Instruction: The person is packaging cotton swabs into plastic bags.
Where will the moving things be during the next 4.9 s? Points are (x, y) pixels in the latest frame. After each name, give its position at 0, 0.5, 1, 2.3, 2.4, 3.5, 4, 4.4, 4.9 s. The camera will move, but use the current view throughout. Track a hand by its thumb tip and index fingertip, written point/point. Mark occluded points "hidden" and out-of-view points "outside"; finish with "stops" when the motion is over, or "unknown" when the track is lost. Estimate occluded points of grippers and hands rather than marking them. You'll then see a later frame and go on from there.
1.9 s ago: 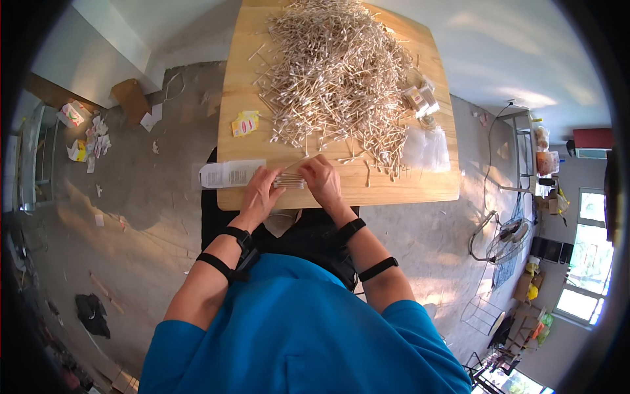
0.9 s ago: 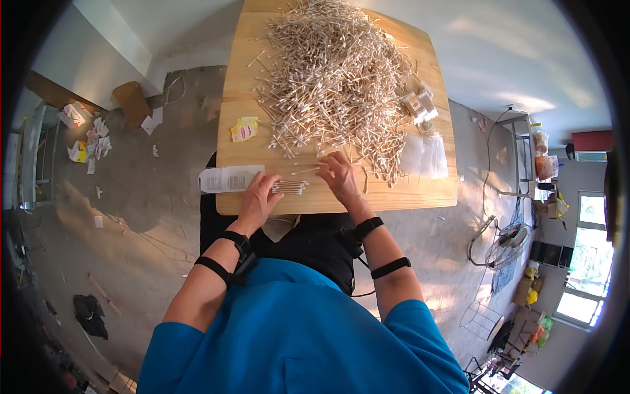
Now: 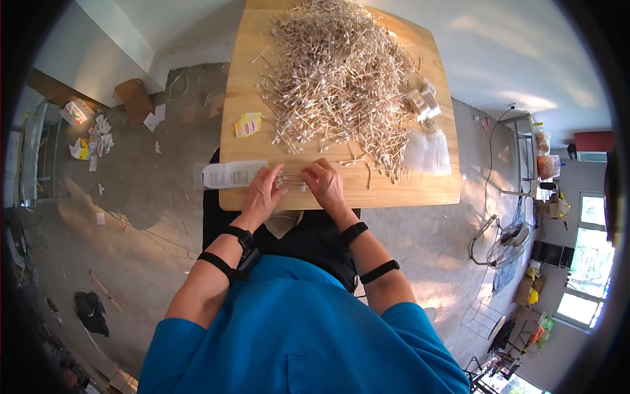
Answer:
right hand: (306, 173)/(307, 170) (312, 163)/(316, 164) (324, 171)/(326, 171) (300, 166)/(303, 165) (300, 165)/(303, 163) (317, 181)/(317, 170) (313, 176)/(312, 162) (296, 177)/(294, 165) (304, 175)/(300, 164)

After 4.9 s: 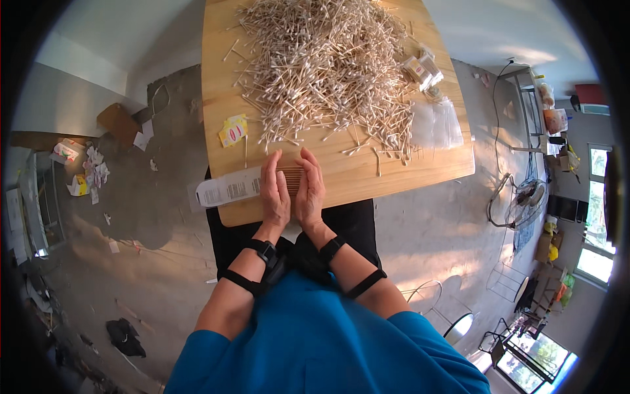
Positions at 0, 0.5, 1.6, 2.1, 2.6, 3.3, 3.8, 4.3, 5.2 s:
left hand: (280, 171)/(277, 152) (277, 171)/(274, 153) (286, 182)/(285, 156) stops
right hand: (306, 172)/(299, 161) (307, 172)/(303, 161) (314, 199)/(310, 192) (314, 202)/(309, 196) (313, 198)/(308, 190) (312, 195)/(307, 186) (311, 193)/(307, 182) (310, 193)/(306, 183) (309, 191)/(307, 178)

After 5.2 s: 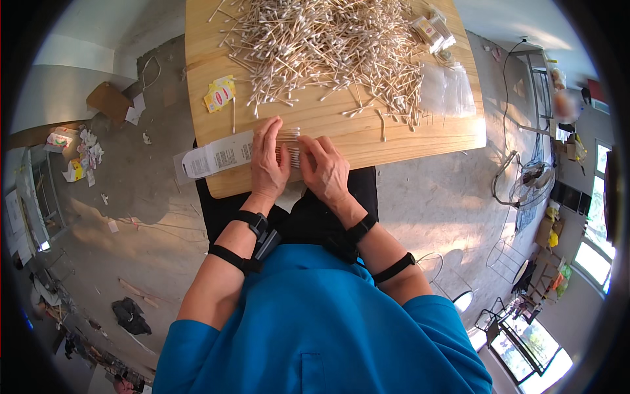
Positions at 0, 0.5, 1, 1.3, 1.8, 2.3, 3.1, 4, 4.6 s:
row of cotton swabs: (287, 147) (289, 147) (287, 147) (281, 146) (279, 145) (282, 146) (241, 148) (239, 149) (233, 151)
white paper strip with barcodes: (222, 156) (222, 156) (222, 156) (222, 156) (222, 156) (222, 156) (209, 160) (225, 154) (223, 154)
right hand: (305, 155)/(302, 141) (303, 156)/(304, 137) (309, 157)/(314, 136) (301, 164)/(302, 131) (299, 144)/(302, 118) (294, 135)/(291, 117) (253, 128)/(246, 115) (277, 164)/(277, 145) (253, 166)/(248, 143)

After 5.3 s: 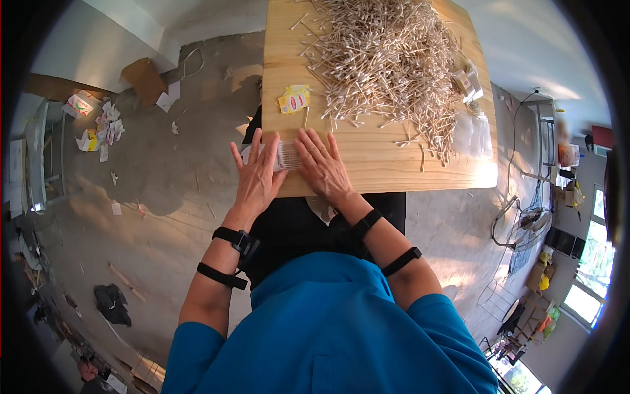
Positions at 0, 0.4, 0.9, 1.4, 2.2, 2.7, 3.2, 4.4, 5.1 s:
left hand: (283, 171)/(277, 133) (288, 171)/(286, 134) (279, 142)/(268, 120) (269, 144)/(255, 121) (293, 181)/(285, 144) (293, 180)/(285, 144) (300, 187)/(287, 144) (271, 155)/(264, 154) (267, 159)/(261, 161)
right hand: (301, 168)/(298, 140) (327, 152)/(326, 126) (315, 149)/(314, 127) (302, 155)/(309, 127) (293, 165)/(292, 137) (295, 166)/(290, 140) (292, 169)/(292, 138) (295, 165)/(292, 139) (287, 169)/(280, 143)

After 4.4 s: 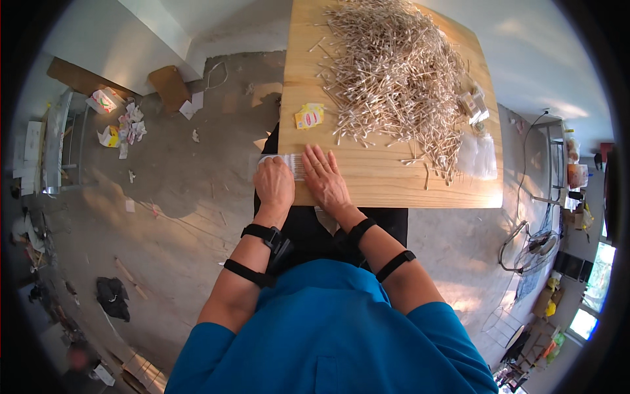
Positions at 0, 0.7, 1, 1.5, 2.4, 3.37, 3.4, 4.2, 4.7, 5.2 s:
small yellow label: hidden hidden hidden hidden hidden (318, 114) (318, 115) (307, 160) (303, 165) (297, 167)
left hand: (286, 167)/(279, 165) (282, 170)/(276, 172) (282, 168)/(275, 170) (259, 161)/(270, 163) (282, 169)/(282, 165) (245, 179)/(238, 168) (246, 179)/(238, 167) (250, 168)/(249, 166) (270, 164)/(275, 168) (272, 164)/(277, 167)
right hand: (307, 177)/(305, 153) (299, 180)/(294, 156) (292, 179)/(290, 153) (314, 166)/(319, 143) (305, 172)/(315, 150) (313, 123)/(326, 114) (314, 123)/(326, 115) (311, 163)/(316, 168) (308, 170)/(318, 167) (301, 170)/(312, 162)

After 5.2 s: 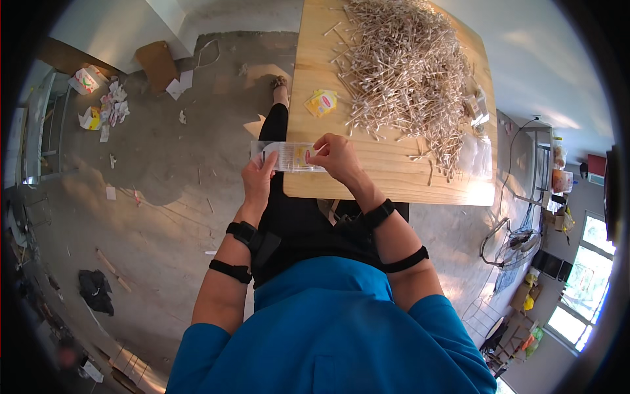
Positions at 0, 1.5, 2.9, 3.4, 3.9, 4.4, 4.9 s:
white paper strip with barcodes: (294, 157) (300, 156) (310, 157) stops
small yellow label: (302, 156) (291, 156) stops
left hand: (275, 152)/(279, 155) (269, 152)/(270, 153) (334, 168)/(334, 166) (364, 172)/(366, 159) (360, 179)/(360, 175) (360, 178)/(361, 175) (361, 183)/(362, 163)
right hand: (306, 159)/(317, 151) (331, 142)/(329, 147) (372, 161)/(372, 156) (376, 178)/(379, 174) (381, 157)/(384, 156) (380, 152)/(381, 148) (385, 176)/(386, 169)

